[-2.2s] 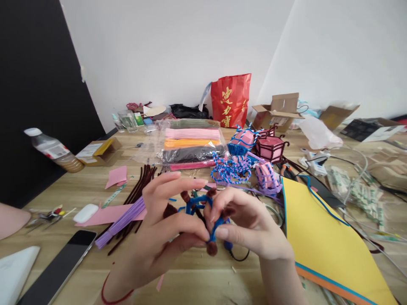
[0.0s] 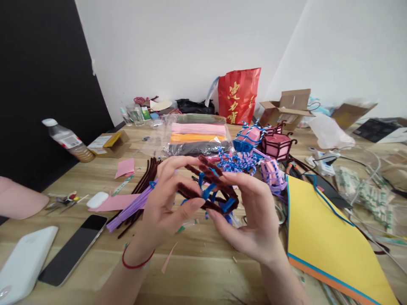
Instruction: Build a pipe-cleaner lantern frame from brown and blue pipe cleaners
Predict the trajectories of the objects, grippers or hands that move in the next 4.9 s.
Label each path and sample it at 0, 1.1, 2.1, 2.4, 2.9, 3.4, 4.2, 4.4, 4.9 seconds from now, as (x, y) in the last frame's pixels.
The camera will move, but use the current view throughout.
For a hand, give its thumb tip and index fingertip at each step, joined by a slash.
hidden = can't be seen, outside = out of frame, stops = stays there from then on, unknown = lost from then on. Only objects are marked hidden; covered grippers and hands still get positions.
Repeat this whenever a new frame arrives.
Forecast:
brown and blue pipe-cleaner lantern frame: (213, 189) (210, 188) (209, 188) (207, 188) (209, 182) (193, 166) (195, 173) (196, 173) (198, 176)
blue hot glue gun: (228, 220) (228, 220) (228, 220) (228, 220) (228, 220) (228, 220) (281, 184) (275, 192) (273, 198)
left hand: (201, 199)/(200, 198) (209, 208)/(210, 204) (211, 212)/(210, 205) (208, 206)/(210, 205) (201, 188)/(203, 187) (187, 175)/(189, 172) (192, 184)/(195, 181) (194, 183)/(197, 182) (194, 186)/(199, 182)
right hand: (210, 213)/(227, 177) (213, 212)/(216, 209) (215, 210)/(218, 208) (215, 208)/(217, 208) (242, 197)/(252, 172) (232, 232)/(239, 200) (284, 188)/(285, 173) (275, 197)/(281, 181) (264, 206)/(280, 190)

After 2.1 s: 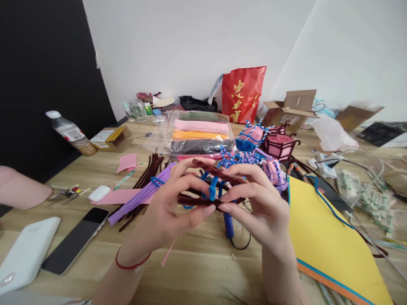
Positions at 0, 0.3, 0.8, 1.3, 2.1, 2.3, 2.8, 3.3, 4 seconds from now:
brown and blue pipe-cleaner lantern frame: (213, 185) (211, 185) (213, 178) (198, 162) (199, 169) (200, 169) (203, 172) stops
blue hot glue gun: (228, 225) (228, 225) (228, 225) (228, 225) (287, 182) (282, 190) (280, 196) (277, 196) (276, 195)
left hand: (215, 208)/(214, 202) (212, 202)/(214, 201) (205, 184)/(207, 184) (191, 171)/(193, 168) (196, 180)/(198, 177) (199, 179)/(201, 178) (198, 182)/(204, 178) stops
right hand: (218, 206)/(222, 204) (219, 204)/(221, 204) (245, 195)/(257, 170) (232, 230)/(240, 198) (288, 187)/(289, 173) (279, 195)/(286, 180) (268, 204)/(285, 189) (269, 203)/(283, 190) (268, 203)/(282, 191)

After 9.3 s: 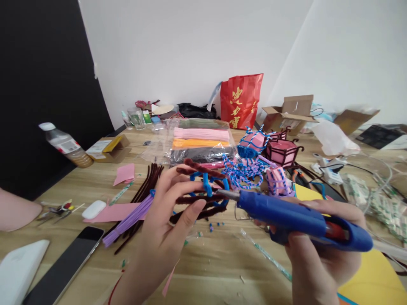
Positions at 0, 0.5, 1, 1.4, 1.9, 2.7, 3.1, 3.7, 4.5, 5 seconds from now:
brown and blue pipe-cleaner lantern frame: (205, 189) (211, 192) (213, 192) (210, 192) (213, 193) (209, 190) (211, 192) (208, 191) (189, 180) (191, 180)
blue hot glue gun: (298, 221) (299, 222) (292, 225) (298, 223) (296, 222) (297, 223) (293, 221) (300, 222) (222, 238) (222, 241)
left hand: (200, 198)/(207, 190) (207, 200)/(211, 196) (208, 197)/(211, 196) (205, 199)/(211, 195) (208, 202)/(214, 196) (203, 198)/(209, 194) (205, 200)/(211, 196) (203, 198)/(209, 195) (182, 185)/(189, 184) (184, 185)/(189, 184)
right hand: (276, 230)/(300, 213) (280, 229)/(306, 212) (281, 233)/(301, 215) (284, 230)/(307, 214) (281, 227)/(304, 213) (280, 230)/(303, 215) (277, 227)/(299, 210) (286, 226)/(303, 212) (222, 243)/(217, 229) (222, 248)/(215, 234)

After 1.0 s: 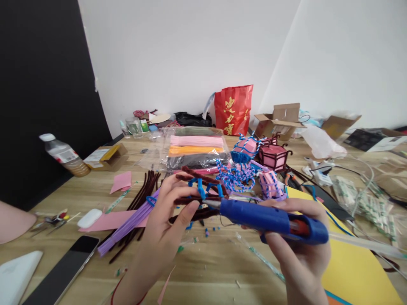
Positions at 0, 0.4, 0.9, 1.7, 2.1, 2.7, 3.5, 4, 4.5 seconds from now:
brown and blue pipe-cleaner lantern frame: (202, 194) (199, 194) (202, 195) (198, 192) (200, 194) (198, 193) (180, 183) (182, 183) (186, 188)
blue hot glue gun: (270, 220) (275, 218) (273, 217) (273, 218) (270, 216) (275, 217) (217, 241) (218, 246) (219, 249)
left hand: (197, 198)/(200, 198) (195, 199)/(201, 197) (198, 203)/(203, 198) (192, 199)/(199, 196) (195, 201)/(200, 197) (193, 199)/(198, 196) (174, 188)/(181, 187) (176, 188)/(181, 188) (182, 194)/(188, 193)
right hand: (261, 228)/(276, 211) (264, 225)/(280, 209) (262, 223)/(278, 208) (261, 225)/(277, 210) (258, 223)/(274, 207) (264, 221)/(277, 208) (217, 246)/(212, 233) (217, 253)/(210, 238) (226, 268)/(215, 239)

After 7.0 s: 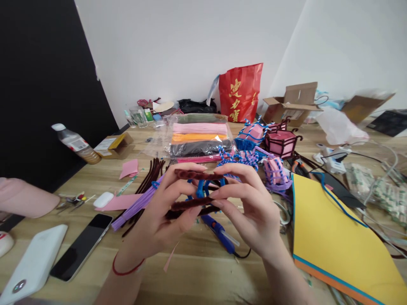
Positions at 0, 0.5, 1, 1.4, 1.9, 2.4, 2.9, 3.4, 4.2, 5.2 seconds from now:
brown and blue pipe-cleaner lantern frame: (202, 191) (203, 184) (204, 179) (204, 179) (204, 179) (203, 180) (201, 178) (202, 177) (206, 189) (207, 189)
left hand: (199, 203)/(206, 202) (204, 194)/(197, 180) (197, 195)/(203, 183) (197, 196)/(205, 186) (196, 202)/(206, 190) (191, 189)/(198, 193) (196, 189)/(198, 191) (197, 187)/(197, 184) (202, 199)/(205, 199) (206, 200)/(209, 199)
right hand: (215, 198)/(211, 199) (217, 197)/(213, 196) (220, 196)/(210, 194) (220, 199)/(210, 198) (222, 197)/(210, 199) (218, 196)/(207, 197) (217, 194)/(204, 194) (217, 194)/(205, 193) (216, 192)/(216, 181) (215, 192)/(217, 185)

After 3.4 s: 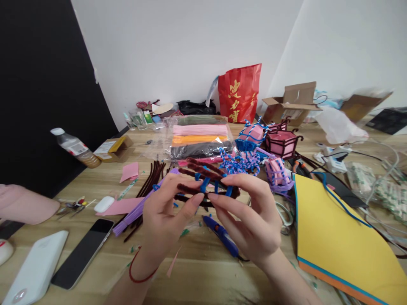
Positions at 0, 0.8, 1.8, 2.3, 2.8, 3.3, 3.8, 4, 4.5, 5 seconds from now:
brown and blue pipe-cleaner lantern frame: (207, 182) (210, 194) (212, 194) (213, 197) (217, 196) (213, 198) (213, 199) (213, 201) (214, 204) (207, 203)
left hand: (202, 193)/(202, 189) (207, 205)/(210, 204) (211, 206)/(214, 205) (215, 211)/(215, 203) (212, 213)/(214, 198) (213, 210)/(215, 207) (209, 211)/(211, 208) (200, 217)/(204, 192) (210, 227)/(216, 207) (217, 225)/(207, 211)
right hand: (222, 199)/(211, 199) (221, 197)/(221, 187) (220, 197)/(222, 191) (217, 195)/(222, 188) (225, 185)/(227, 178) (222, 202)/(225, 183) (219, 211)/(226, 183) (224, 205)/(225, 182) (226, 203)/(222, 182) (216, 208)/(214, 189)

